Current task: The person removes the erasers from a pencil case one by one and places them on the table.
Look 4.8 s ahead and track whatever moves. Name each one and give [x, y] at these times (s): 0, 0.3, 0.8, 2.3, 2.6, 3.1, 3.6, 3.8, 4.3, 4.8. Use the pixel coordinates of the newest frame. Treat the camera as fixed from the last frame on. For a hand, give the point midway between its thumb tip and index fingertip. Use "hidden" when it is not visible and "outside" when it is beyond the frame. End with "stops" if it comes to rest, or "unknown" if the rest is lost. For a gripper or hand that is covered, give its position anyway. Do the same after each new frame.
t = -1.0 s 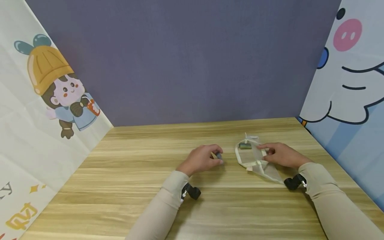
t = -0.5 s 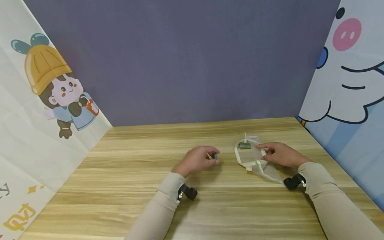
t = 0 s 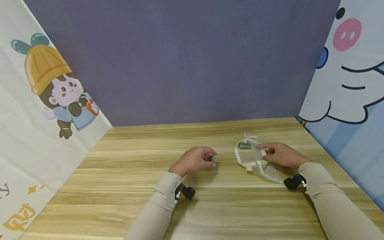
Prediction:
blue-gray eraser: [212, 159] [211, 160] [209, 162] [212, 167] stops
left hand: [218, 161] [216, 162] [214, 164] [214, 164] [214, 163] [218, 162] [222, 160] [224, 160] [228, 159] [233, 156]

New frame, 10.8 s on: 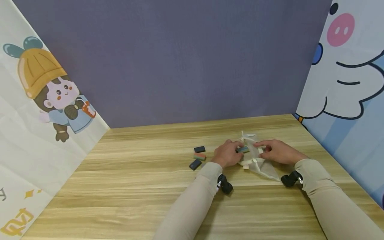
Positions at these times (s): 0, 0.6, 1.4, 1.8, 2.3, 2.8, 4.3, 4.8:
green eraser: [243, 149] [243, 150] [242, 150] [242, 150] [239, 148] [235, 148] [223, 147] [220, 147]
left hand: [247, 151] [246, 151] [246, 152] [245, 151] [242, 150] [238, 150] [225, 150] [221, 150]
right hand: [259, 151] [259, 151] [259, 151] [259, 151] [259, 151] [259, 151] [259, 146] [256, 142]

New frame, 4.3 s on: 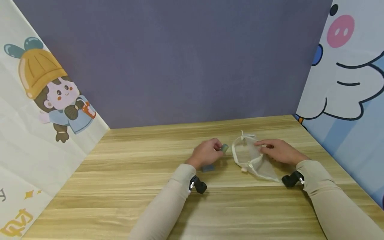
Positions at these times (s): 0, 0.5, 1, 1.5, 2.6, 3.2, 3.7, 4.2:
green eraser: [223, 148] [220, 148] [216, 148] [215, 148] [212, 152] [213, 156] [215, 159] [217, 161]
left hand: [225, 151] [221, 150] [218, 151] [216, 150] [213, 154] [214, 157] [215, 160] [217, 161]
right hand: [259, 147] [257, 143] [254, 141] [254, 137] [255, 142] stops

